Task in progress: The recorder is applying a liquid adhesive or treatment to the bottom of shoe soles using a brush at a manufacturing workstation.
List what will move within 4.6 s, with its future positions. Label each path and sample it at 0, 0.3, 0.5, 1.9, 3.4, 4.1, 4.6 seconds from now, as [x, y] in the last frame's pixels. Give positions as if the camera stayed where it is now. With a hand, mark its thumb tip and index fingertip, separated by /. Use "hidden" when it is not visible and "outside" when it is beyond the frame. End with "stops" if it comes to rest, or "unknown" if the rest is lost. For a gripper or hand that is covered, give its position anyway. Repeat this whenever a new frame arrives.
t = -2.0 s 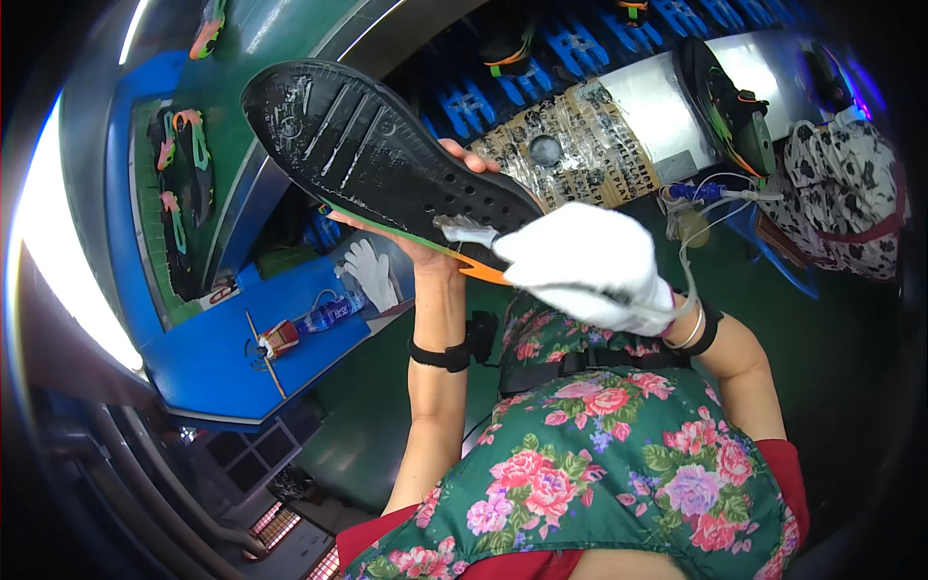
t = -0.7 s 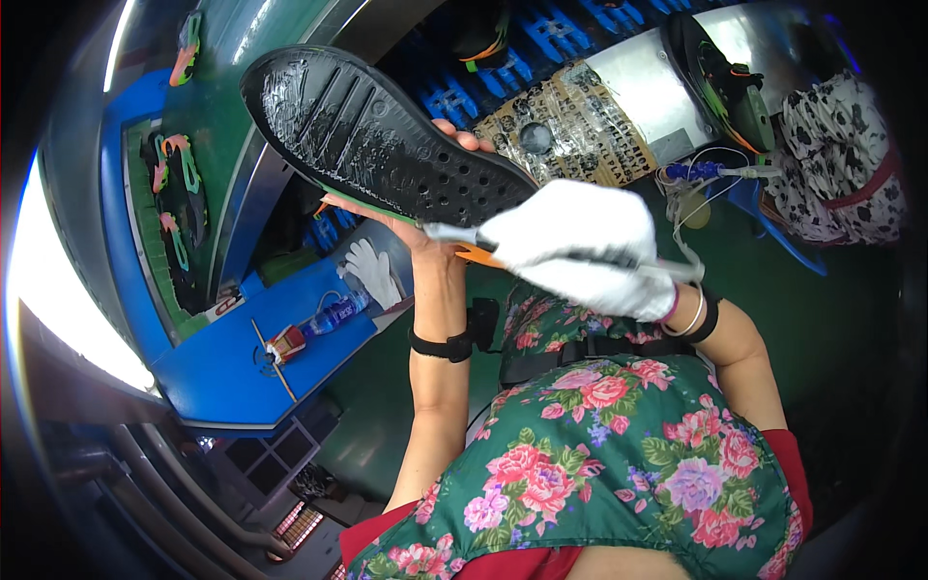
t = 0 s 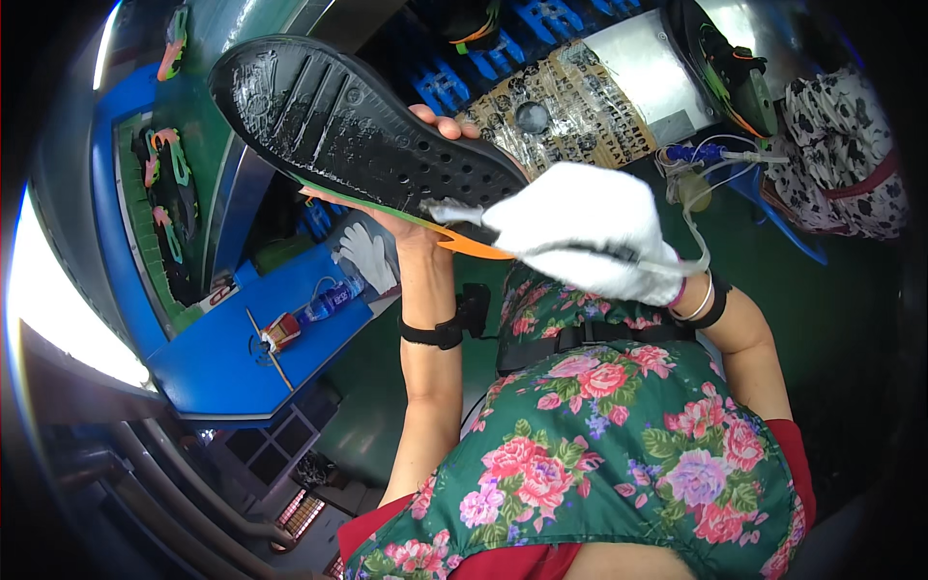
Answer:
black shoe sole with orange and green trim: [362, 141] [357, 142] [353, 142] [380, 119] [467, 160] [517, 151] [504, 170]
glue brush with feed tube: [489, 219] [492, 224] [498, 223] [484, 250] [510, 287] [515, 265] [520, 171]
left hand: [302, 215]/[404, 110] [297, 217]/[405, 114] [298, 208]/[403, 117] [308, 191]/[442, 100] [358, 109]/[517, 99] [428, 98]/[513, 110] [467, 170]/[512, 145]
right hand: [522, 250]/[507, 234] [522, 259]/[513, 245] [532, 254]/[516, 240] [528, 287]/[516, 278] [552, 318]/[530, 318] [556, 301]/[537, 298] [550, 203]/[529, 185]

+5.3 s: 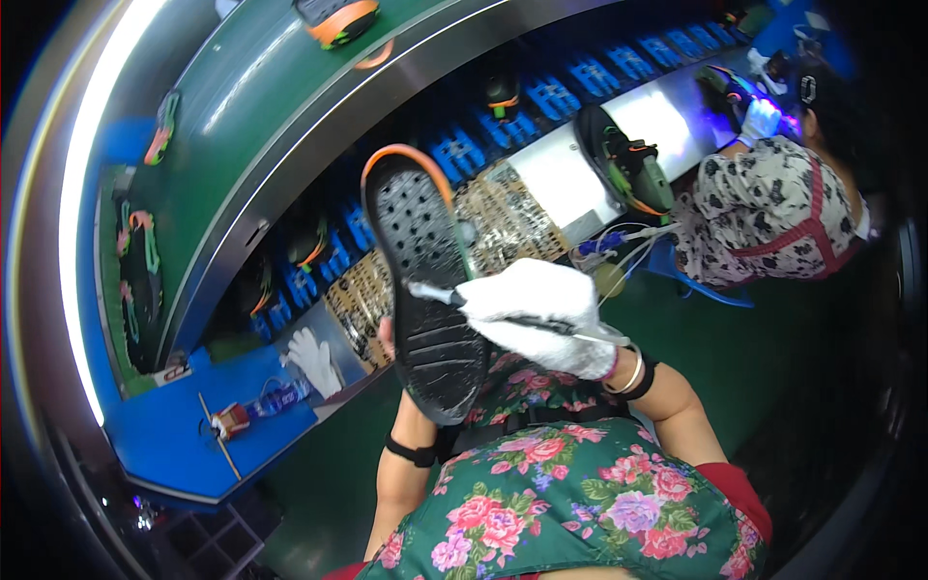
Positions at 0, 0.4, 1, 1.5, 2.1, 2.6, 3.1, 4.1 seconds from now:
black shoe sole with orange and green trim: [426, 283] [431, 287] [432, 271] [402, 288] [368, 272] [357, 271] [346, 289] [380, 269]
glue brush with feed tube: [458, 299] [425, 240] [409, 280] [425, 282] [410, 340] [417, 344] [426, 361] [442, 388]
left hand: [368, 317]/[426, 272] [387, 309]/[449, 261] [401, 307]/[458, 264] [367, 311]/[431, 258] [340, 303]/[404, 230] [324, 303]/[387, 222] [313, 312]/[366, 239] [318, 279]/[411, 236]
right hand: [480, 322]/[474, 306] [470, 288]/[443, 265] [454, 317]/[423, 309] [462, 333]/[441, 318] [450, 358]/[426, 345] [451, 383]/[428, 377] [459, 399]/[443, 388] [475, 394]/[464, 392]

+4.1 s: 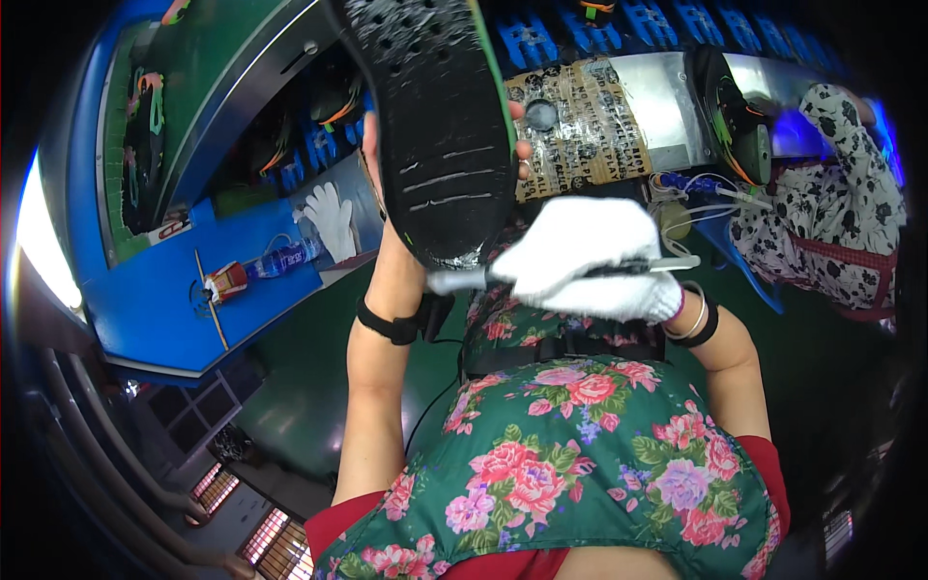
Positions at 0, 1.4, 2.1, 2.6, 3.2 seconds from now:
black shoe sole with orange and green trim: [438, 116] [507, 151] [294, 190] [222, 156] [192, 46]
glue brush with feed tube: [490, 275] [554, 63] [603, 193] [586, 175] [569, 156]
left hand: [356, 113]/[490, 82] [447, 137]/[525, 128] [242, 263]/[314, 178] [166, 219]/[218, 130] [187, 154]/[195, 135]
right hand: [529, 294]/[518, 286] [572, 144]/[544, 113] [625, 193]/[622, 176] [610, 179]/[606, 162] [599, 161]/[591, 144]

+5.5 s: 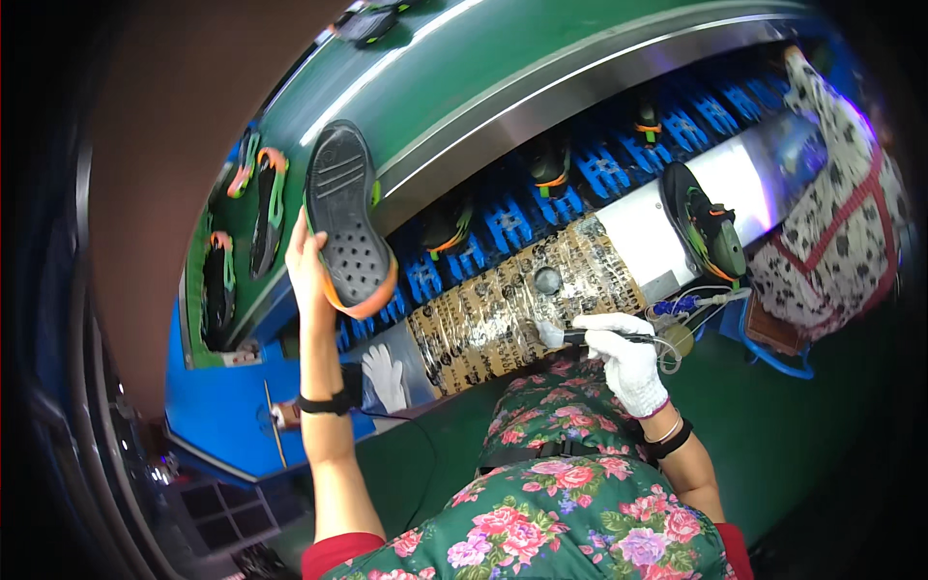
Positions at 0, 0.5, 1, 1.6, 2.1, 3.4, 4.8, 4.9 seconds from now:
glue brush with feed tube: [574, 336] [531, 329] [496, 344] [491, 268] [465, 323] [480, 354] [499, 380] [510, 367]
black shoe sole with orange and green trim: [348, 217] [429, 311] [487, 333] [507, 333] [494, 314] [476, 312] [445, 300] [441, 300]
left hand: [326, 232]/[312, 206] [444, 306]/[450, 295] [460, 353]/[499, 323] [457, 341]/[526, 298] [451, 339]/[519, 302] [435, 323]/[507, 305] [383, 316]/[474, 293] [394, 311]/[475, 292]
right hand: [593, 339]/[583, 322] [558, 335]/[546, 312] [520, 358]/[513, 342] [518, 343]/[494, 319] [504, 358]/[474, 340] [503, 391]/[483, 381] [525, 402]/[512, 391] [531, 398]/[520, 386]

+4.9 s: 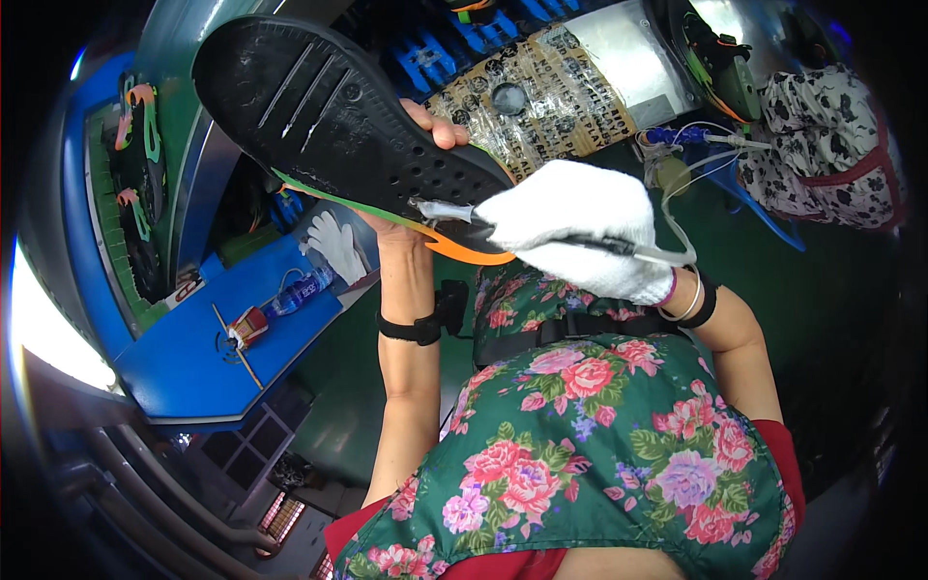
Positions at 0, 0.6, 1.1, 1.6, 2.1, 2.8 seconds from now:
glue brush with feed tube: [477, 216] [481, 219] [487, 215] [466, 230] [468, 231] [521, 214]
black shoe sole with orange and green trim: [351, 135] [328, 126] [319, 120] [335, 105] [360, 106] [351, 110]
left hand: [298, 173]/[409, 116] [314, 147]/[393, 113] [314, 131]/[383, 100] [299, 148]/[395, 91] [319, 137]/[405, 90] [334, 123]/[416, 95]
right hand: [514, 258]/[497, 244] [515, 256]/[500, 242] [520, 264]/[501, 246] [501, 285]/[479, 270] [515, 268]/[505, 263] [552, 242]/[546, 229]

